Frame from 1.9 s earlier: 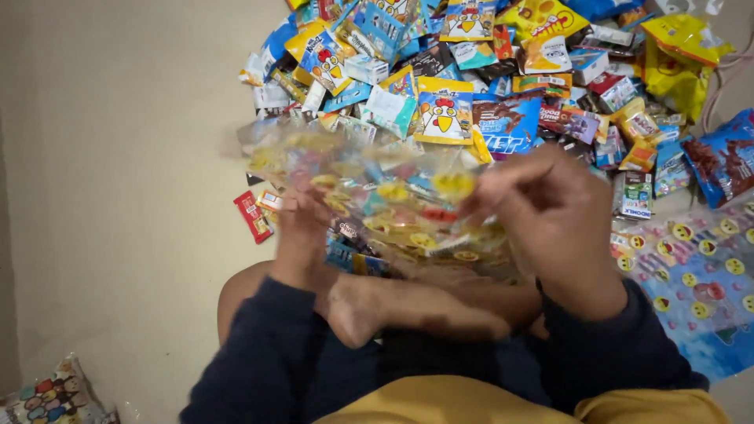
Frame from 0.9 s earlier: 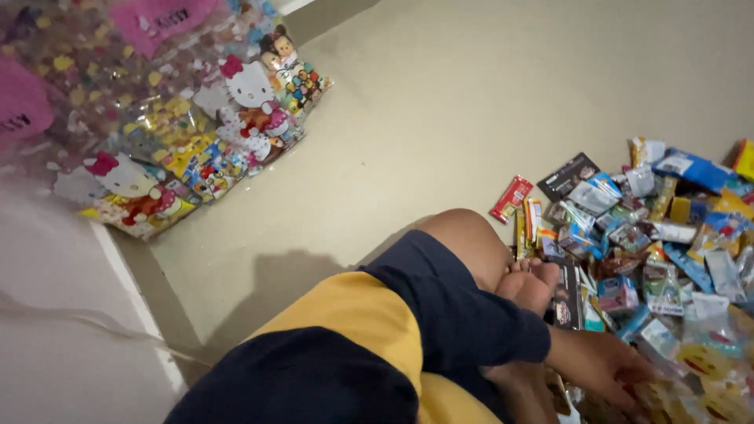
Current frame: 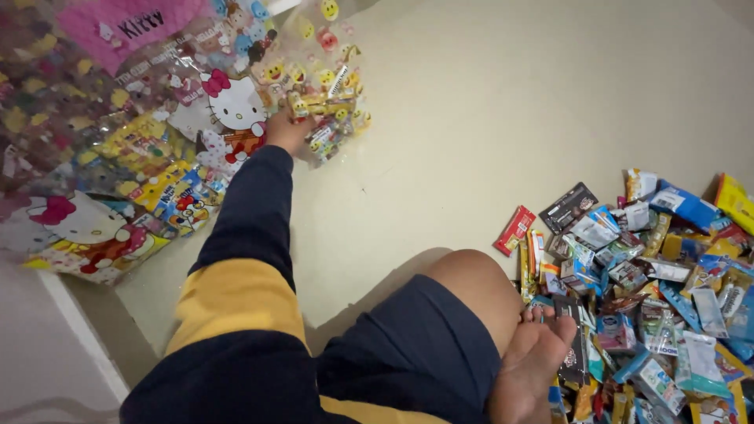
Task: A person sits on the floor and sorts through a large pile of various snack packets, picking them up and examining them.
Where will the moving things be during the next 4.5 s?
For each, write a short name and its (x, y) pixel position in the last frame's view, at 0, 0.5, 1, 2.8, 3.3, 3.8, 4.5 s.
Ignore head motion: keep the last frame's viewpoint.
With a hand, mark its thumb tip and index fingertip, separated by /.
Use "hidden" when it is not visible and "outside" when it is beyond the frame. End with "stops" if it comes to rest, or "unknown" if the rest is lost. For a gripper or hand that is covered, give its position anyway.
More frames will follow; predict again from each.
filled emoji-print goodie bag: (316, 82) (297, 83) (292, 81) hidden hidden hidden hidden
left hand: (316, 116)/(305, 115) (297, 105)/(266, 92) (218, 41)/(224, 37) unknown
right hand: (562, 316)/(549, 319) (566, 319)/(548, 321) (569, 320)/(552, 322) outside outside outside outside

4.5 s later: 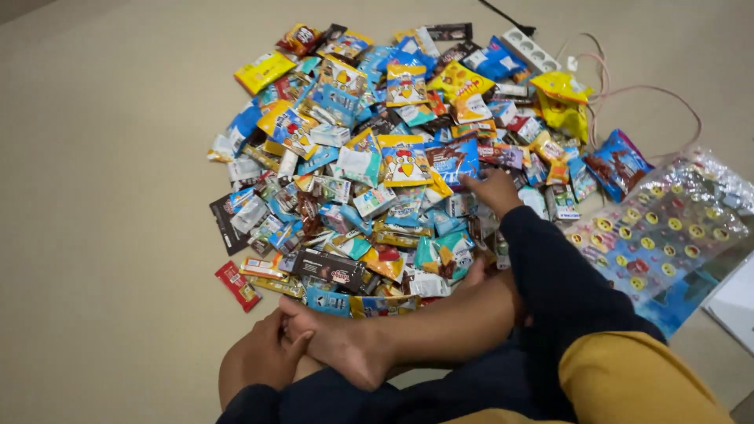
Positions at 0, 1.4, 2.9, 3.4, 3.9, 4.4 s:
blue JetZ snack packet: (454, 163) (414, 236) (490, 161) stops
clear emoji-print plastic bag: (654, 230) (654, 230) (654, 230) (610, 227) (398, 245) (363, 253)
left hand: (312, 328)/(291, 317) (367, 281)/(353, 257) (393, 280)/(391, 272) (375, 272)/(382, 269) (289, 257)/(341, 238) (341, 247)/(340, 249)
right hand: (462, 174)/(478, 177) (443, 223)/(444, 216) (340, 318)/(348, 306) (630, 212)/(619, 197) (408, 340)/(388, 339) (416, 327)/(397, 326)

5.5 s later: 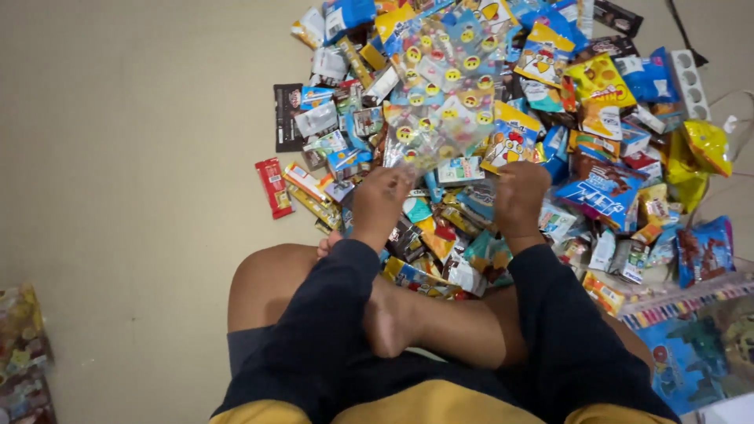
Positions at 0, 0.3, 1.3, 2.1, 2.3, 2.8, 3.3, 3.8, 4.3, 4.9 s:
clear emoji-print plastic bag: (442, 94) (440, 96) (456, 130) (469, 157) (467, 169) (481, 181) (496, 192) (519, 252) (489, 243) (488, 229)
small white Indomilk carton: (459, 171) (454, 171) (470, 256) (469, 207) (473, 190) (457, 163) (453, 155) (456, 136) (431, 144) (421, 152)
left hand: (405, 180)/(408, 177) (388, 172)/(391, 165) (443, 229)/(439, 223) (504, 266)/(505, 261) (517, 277)/(514, 272) (530, 308)/(530, 305) (557, 338)/(544, 331) (614, 412)/(583, 388) (404, 155)/(403, 156) (420, 158)/(396, 161)
right hand: (503, 177)/(500, 166) (459, 187)/(448, 160) (494, 236)/(456, 220) (496, 217)/(478, 229) (506, 199)/(482, 218) (494, 165)/(481, 176) (515, 184)/(499, 184) (489, 159)/(482, 154) (448, 168)/(459, 158) (445, 175)/(451, 159)

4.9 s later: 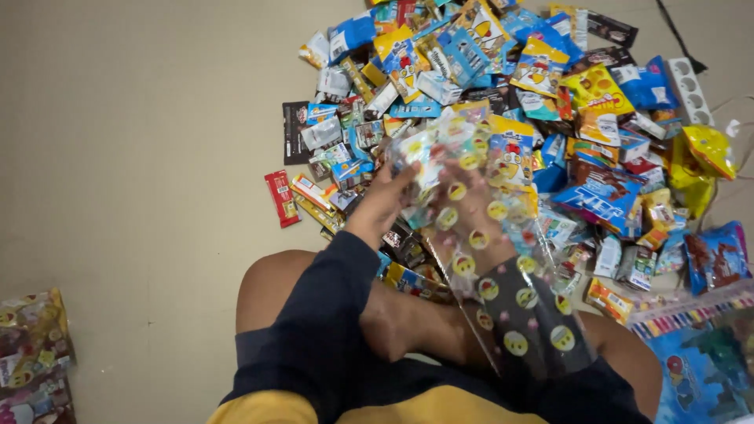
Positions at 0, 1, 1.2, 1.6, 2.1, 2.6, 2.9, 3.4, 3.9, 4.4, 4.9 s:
clear emoji-print plastic bag: (483, 230) (491, 178) (491, 178) (491, 178) (491, 178) (491, 178) (491, 178) (491, 178) (491, 178) (491, 178) (487, 164)
small white Indomilk carton: (418, 159) (438, 99) (438, 99) (438, 99) hidden hidden hidden hidden hidden hidden hidden
yellow and blue chicken snack packet: (410, 280) (410, 280) (410, 280) (410, 280) (410, 280) (410, 280) (410, 280) (410, 280) (454, 251) (527, 299) (561, 344)
left hand: (412, 161)/(393, 167) (307, 194)/(282, 186) (343, 191)/(326, 175) (424, 255)/(410, 222) (361, 190)/(340, 182) (425, 254)/(406, 248) (417, 269)/(403, 263) (399, 248)/(385, 242) (433, 264)/(428, 260) (530, 348)/(510, 299) (504, 273)/(483, 262)
right hand: (439, 177)/(445, 163) (508, 277)/(495, 268) (605, 245)/(595, 256) (613, 221)/(604, 231) (613, 229)/(602, 235) (583, 235)/(569, 249) (536, 263)/(533, 261) (515, 274)/(517, 265) (528, 287)/(522, 290) (552, 315)/(546, 292) (594, 329)/(587, 328)

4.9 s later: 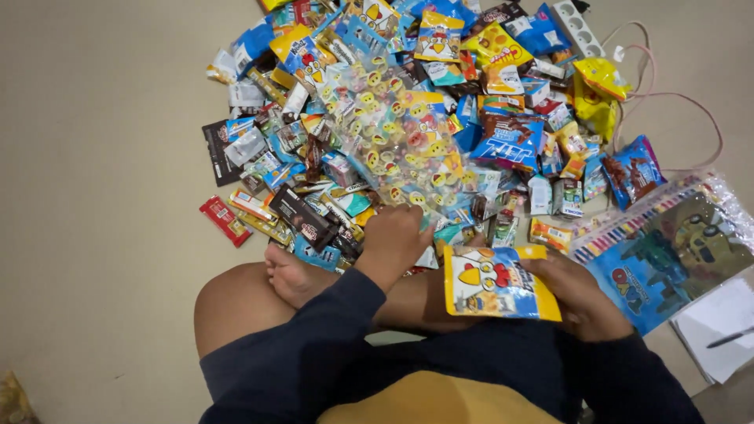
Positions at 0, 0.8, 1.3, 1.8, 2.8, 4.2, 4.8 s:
yellow and blue chicken snack packet: (501, 283) (460, 200) (415, 130) (361, 89) stops
red wafer bar bunched with snack sticks: (225, 220) (225, 220) (225, 220) (225, 220) (216, 204) (274, 246) (271, 231)
left hand: (433, 232)/(414, 227) (427, 216)/(415, 222) (431, 213)/(420, 220) (430, 213)/(419, 220) (226, 223)/(222, 222) (260, 235)/(262, 223) (257, 240)/(257, 230)
right hand: (522, 261)/(521, 262) (483, 212)/(477, 206) (433, 144)/(432, 155) (431, 126)/(409, 108) (487, 193)/(480, 193) stops

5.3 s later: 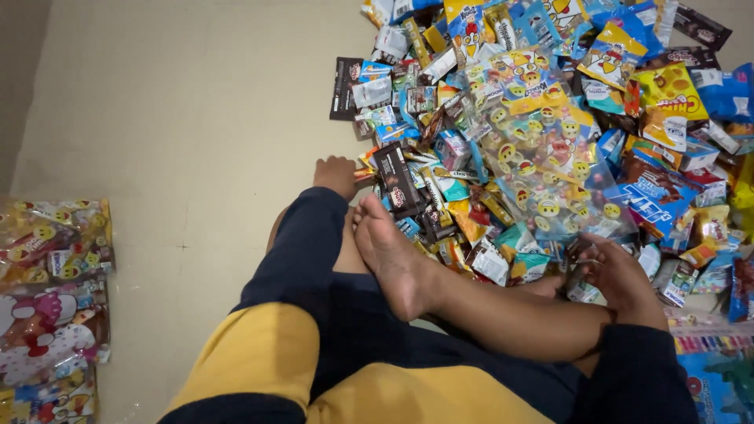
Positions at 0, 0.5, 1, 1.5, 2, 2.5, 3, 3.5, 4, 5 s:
red wafer bar bunched with snack sticks: (363, 174) (389, 142) (551, 265) (599, 287) (581, 227) (545, 160) (528, 115) (521, 114) stops
dark brown wafer packet: (398, 180) (398, 180) (398, 180) (398, 180) (398, 180) (398, 180) (398, 180) (398, 180) (363, 167) (421, 147)
left hand: (356, 184)/(352, 174) (419, 137)/(418, 133) (566, 279)/(552, 271) (569, 249)/(533, 244) (558, 232)/(535, 239) (562, 230)/(546, 234) (565, 234)/(544, 239) (353, 153)/(331, 147) (364, 182)/(342, 167) (402, 168)/(398, 155)
right hand: (597, 240)/(582, 235) (587, 254)/(563, 257) (549, 290)/(547, 259) (607, 292)/(578, 266) (589, 233)/(572, 225) (544, 168)/(532, 164) (568, 155)/(547, 139) (598, 264)/(576, 262) (617, 242)/(599, 242) (631, 244)/(620, 239)

